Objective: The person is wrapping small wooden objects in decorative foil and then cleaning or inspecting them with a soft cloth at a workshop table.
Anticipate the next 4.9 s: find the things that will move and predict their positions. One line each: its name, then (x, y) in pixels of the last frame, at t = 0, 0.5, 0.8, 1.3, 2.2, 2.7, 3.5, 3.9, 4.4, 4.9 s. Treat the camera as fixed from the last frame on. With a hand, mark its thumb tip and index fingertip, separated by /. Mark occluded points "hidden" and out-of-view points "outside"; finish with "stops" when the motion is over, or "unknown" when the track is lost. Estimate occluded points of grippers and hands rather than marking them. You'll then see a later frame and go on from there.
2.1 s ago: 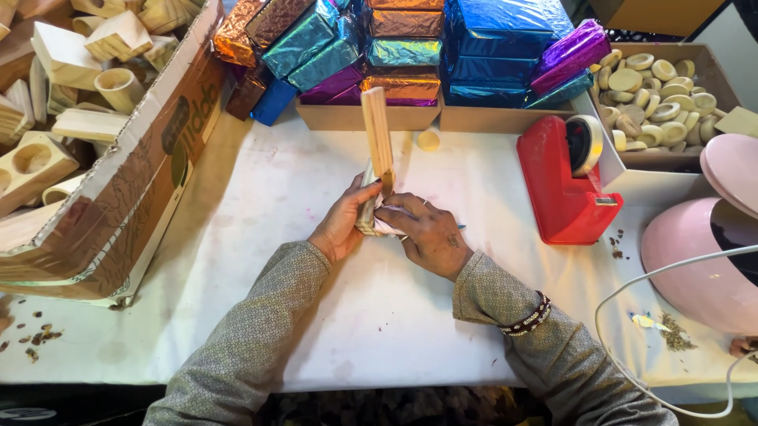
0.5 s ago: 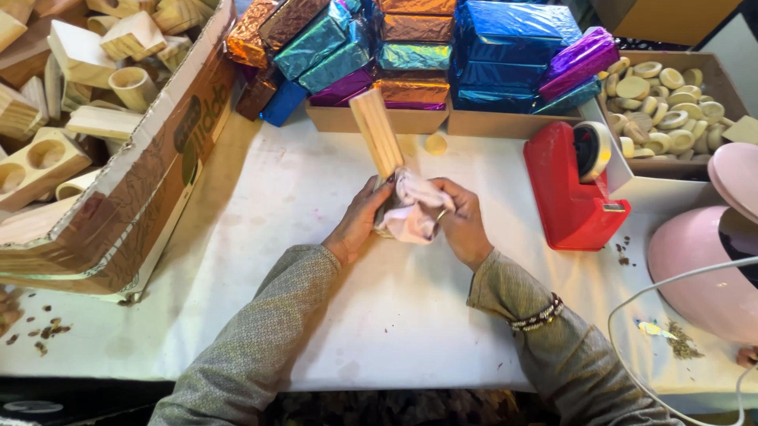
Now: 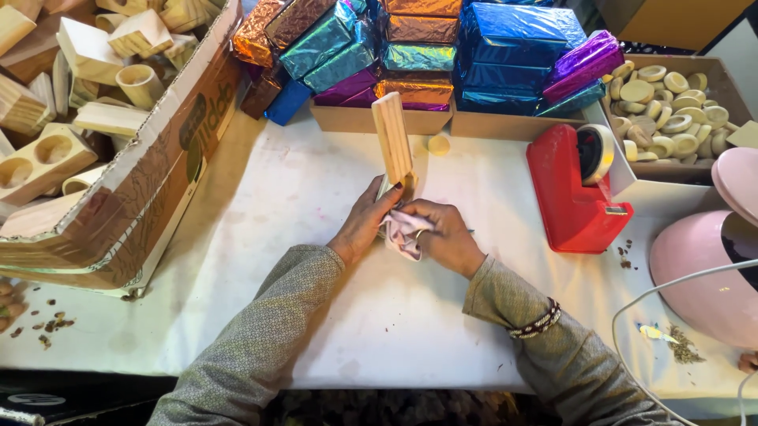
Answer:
wooden box with swivel lid: (398, 180) (407, 187) (407, 186) (397, 175) (408, 182) (397, 176) (395, 174) (413, 188) (398, 178) (397, 175)
pale pink cloth: (405, 233) (417, 215) (423, 215) (402, 231) (421, 213) (417, 211) (417, 203) (425, 220) (398, 233) (419, 209)
left hand: (397, 188)/(402, 178) (407, 192)/(414, 184) (410, 200)/(416, 189) (397, 183)/(402, 179) (410, 196)/(417, 184) (400, 186)/(410, 177) (396, 184)/(404, 174) (417, 202)/(413, 179) (398, 184)/(399, 173) (394, 182)/(402, 171)
right hand: (421, 239)/(400, 219) (431, 217)/(416, 190) (433, 210)/(418, 193) (415, 236)/(398, 214) (434, 213)/(420, 191) (428, 205)/(420, 195) (427, 209)/(421, 193) (434, 222)/(423, 195) (412, 237)/(393, 217) (426, 217)/(415, 202)

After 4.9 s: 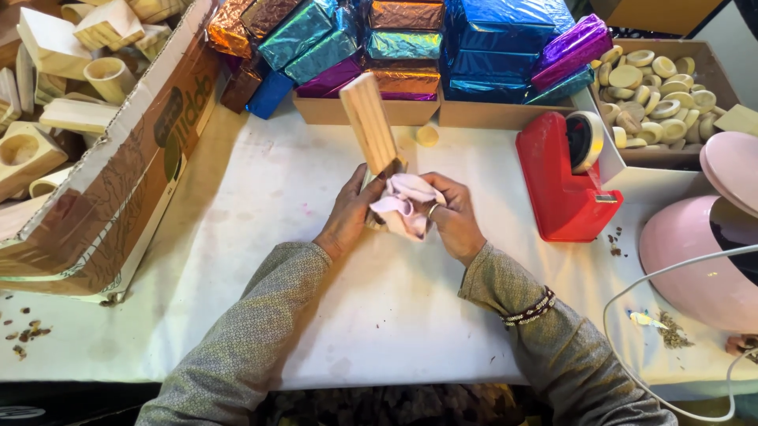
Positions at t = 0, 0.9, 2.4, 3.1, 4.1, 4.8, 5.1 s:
wooden box with swivel lid: (384, 169) (388, 172) (393, 179) (391, 177) (397, 179) (388, 175) (389, 171)
pale pink cloth: (406, 205) (409, 203) (416, 204) (399, 232) (418, 207) (395, 232) (424, 199)
left hand: (380, 177)/(389, 165) (392, 185)/(399, 180) (401, 195)/(399, 176) (397, 188)/(389, 165) (405, 198)/(397, 173) (393, 185)/(384, 162) (389, 186)/(375, 156)
right hand: (414, 212)/(403, 197) (417, 200)/(411, 184) (416, 199)/(410, 188) (406, 233)/(394, 215) (419, 200)/(413, 189) (409, 227)/(389, 211) (433, 190)/(421, 180)

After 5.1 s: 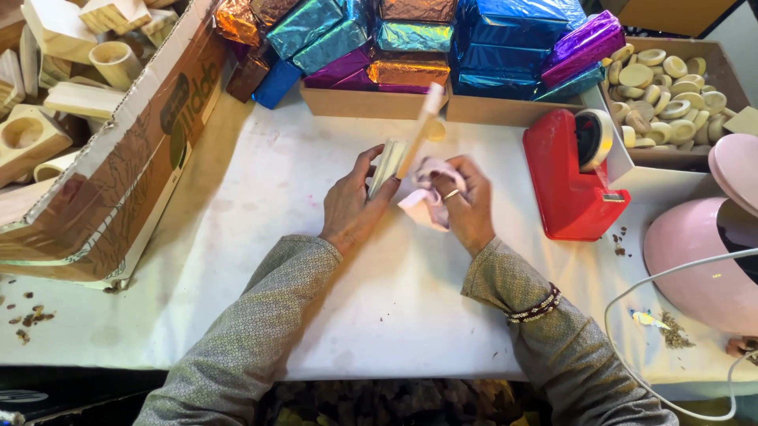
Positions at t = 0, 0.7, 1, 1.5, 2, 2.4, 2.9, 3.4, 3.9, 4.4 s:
wooden box with swivel lid: (396, 166) (418, 183) (406, 173) (413, 174) (405, 157) (403, 156) (391, 163) (387, 172) (398, 187) (409, 184)
pale pink cloth: (430, 195) (467, 147) (446, 179) (456, 167) (451, 193) (468, 205) (418, 231) (409, 234) (408, 201) (446, 162)
left hand: (395, 181)/(382, 150) (417, 207)/(396, 157) (404, 191)/(381, 158) (410, 191)/(394, 164) (394, 171)/(375, 141) (391, 169)/(372, 133) (381, 160)/(359, 137) (380, 165)/(379, 148) (380, 166)/(401, 169) (415, 221)/(403, 179)
right hand: (439, 186)/(428, 176) (460, 164)/(508, 124) (453, 172)/(472, 139) (471, 173)/(476, 118) (452, 165)/(485, 115) (494, 150)/(453, 154) (412, 201)/(416, 177) (392, 221)/(410, 174) (400, 204)/(412, 179) (454, 178)/(446, 146)

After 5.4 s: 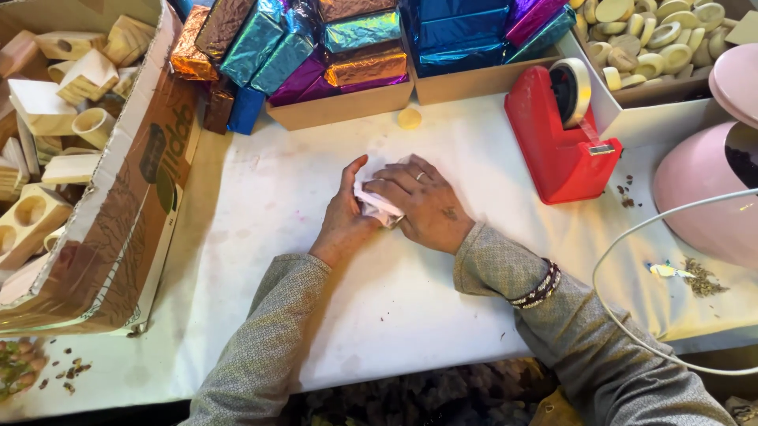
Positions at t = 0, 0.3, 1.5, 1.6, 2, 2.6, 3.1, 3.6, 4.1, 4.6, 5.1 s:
wooden box with swivel lid: (392, 191) (395, 194) (387, 181) (391, 177) (391, 183) (387, 200) (401, 188) (405, 184) (399, 192) (387, 200) (403, 187)
pale pink cloth: (379, 202) (419, 155) (403, 162) (386, 188) (404, 171) (382, 192) (417, 159) (429, 147) (414, 165) (385, 192) (424, 154)
left hand: (393, 216)/(367, 159) (381, 198)/(376, 169) (384, 195)/(364, 166) (399, 217)/(373, 172) (399, 210)/(379, 177) (399, 219)/(387, 200) (400, 212)/(381, 169) (398, 212)/(369, 155) (398, 219)/(365, 151) (379, 195)/(365, 163) (388, 217)/(394, 179)
right hand: (397, 199)/(376, 170) (436, 174)/(420, 137) (427, 172)/(408, 141) (414, 191)/(381, 165) (422, 186)/(394, 156) (394, 208)/(372, 178) (431, 176)/(414, 144) (430, 155)/(426, 139) (415, 172)/(406, 156) (392, 199)/(380, 176) (429, 159)/(428, 143)

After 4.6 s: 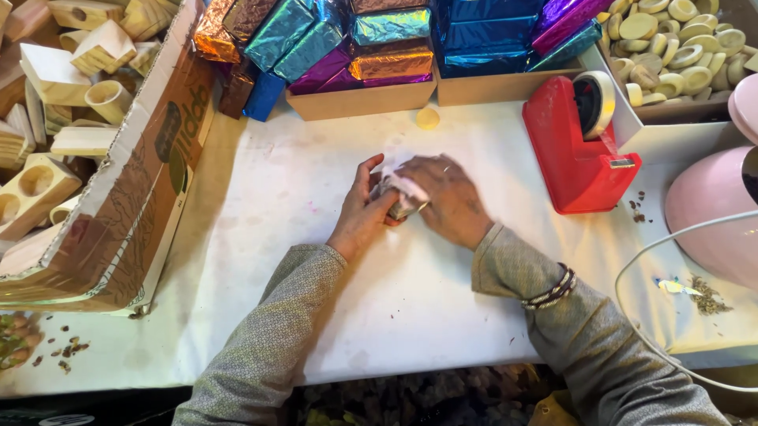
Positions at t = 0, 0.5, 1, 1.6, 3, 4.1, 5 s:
wooden box with swivel lid: (403, 196) (422, 184) (409, 191) (408, 193) (419, 181) (417, 181) (414, 186)
pale pink cloth: (405, 187) (444, 152) (421, 172) (413, 182) (439, 155) (393, 194) (429, 164)
left hand: (396, 190)/(382, 157) (404, 213)/(414, 175) (415, 212)/(396, 190) (419, 212)/(397, 188) (417, 217)/(408, 174) (414, 215)/(389, 200) (414, 213)/(399, 185)
right hand: (410, 195)/(401, 171) (449, 158)/(449, 141) (422, 182)/(413, 158) (419, 194)/(404, 165) (448, 173)/(436, 146) (423, 203)/(393, 168) (438, 179)/(423, 151)

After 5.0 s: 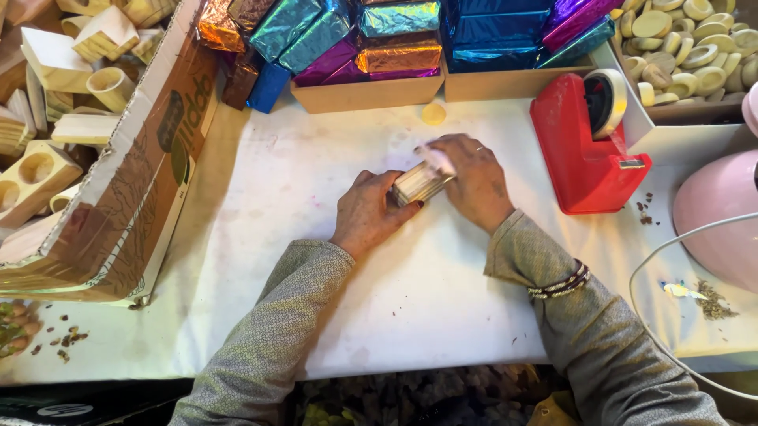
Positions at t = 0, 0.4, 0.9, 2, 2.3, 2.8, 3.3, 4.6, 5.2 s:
wooden box with swivel lid: (420, 183) (409, 187) (426, 176) (416, 185) (419, 181) (402, 186) (406, 177) (416, 178) (407, 174)
pale pink cloth: (436, 161) (420, 169) (448, 149) (435, 165) (438, 156) (418, 167) (431, 165) (439, 153) (429, 158)
left hand: (419, 210)/(405, 182) (410, 192)/(400, 168) (410, 207)/(410, 154) (417, 207)/(402, 178) (415, 206)/(400, 179) (395, 172)/(401, 168) (413, 204)/(391, 134) (424, 216)/(405, 139) (416, 208)/(387, 130)
right hand: (445, 177)/(431, 147) (444, 186)/(420, 151) (455, 160)/(449, 141) (446, 181)/(432, 145) (439, 170)/(434, 145) (406, 195)/(414, 150) (410, 191)/(424, 147) (418, 173)/(436, 135) (423, 184)/(429, 137)

